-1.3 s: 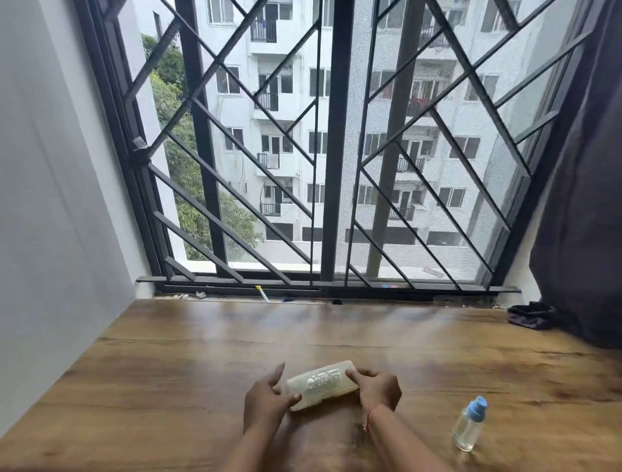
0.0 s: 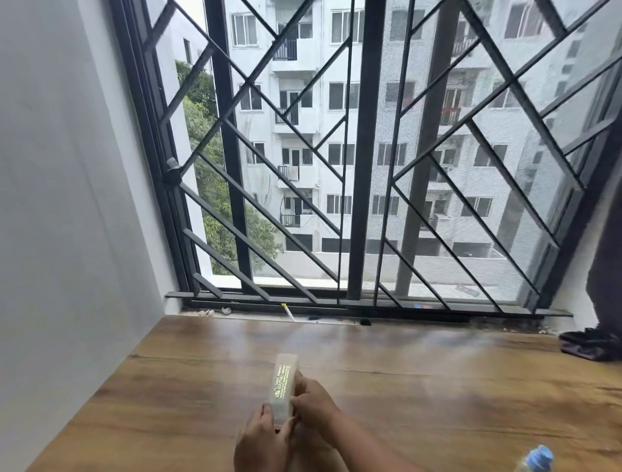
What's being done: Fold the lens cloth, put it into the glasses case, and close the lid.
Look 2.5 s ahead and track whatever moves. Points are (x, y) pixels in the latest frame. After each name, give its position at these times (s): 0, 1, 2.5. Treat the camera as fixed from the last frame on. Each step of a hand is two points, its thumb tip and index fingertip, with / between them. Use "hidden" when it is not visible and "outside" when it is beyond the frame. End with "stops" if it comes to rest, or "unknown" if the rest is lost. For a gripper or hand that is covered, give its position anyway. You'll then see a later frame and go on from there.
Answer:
small clear spray bottle with blue cap: (531, 466) (531, 466) (321, 351)
left hand: (302, 425)/(278, 421) outside (321, 365)/(334, 355)
right hand: (293, 413)/(276, 395) outside/(566, 456) (317, 361)/(319, 348)

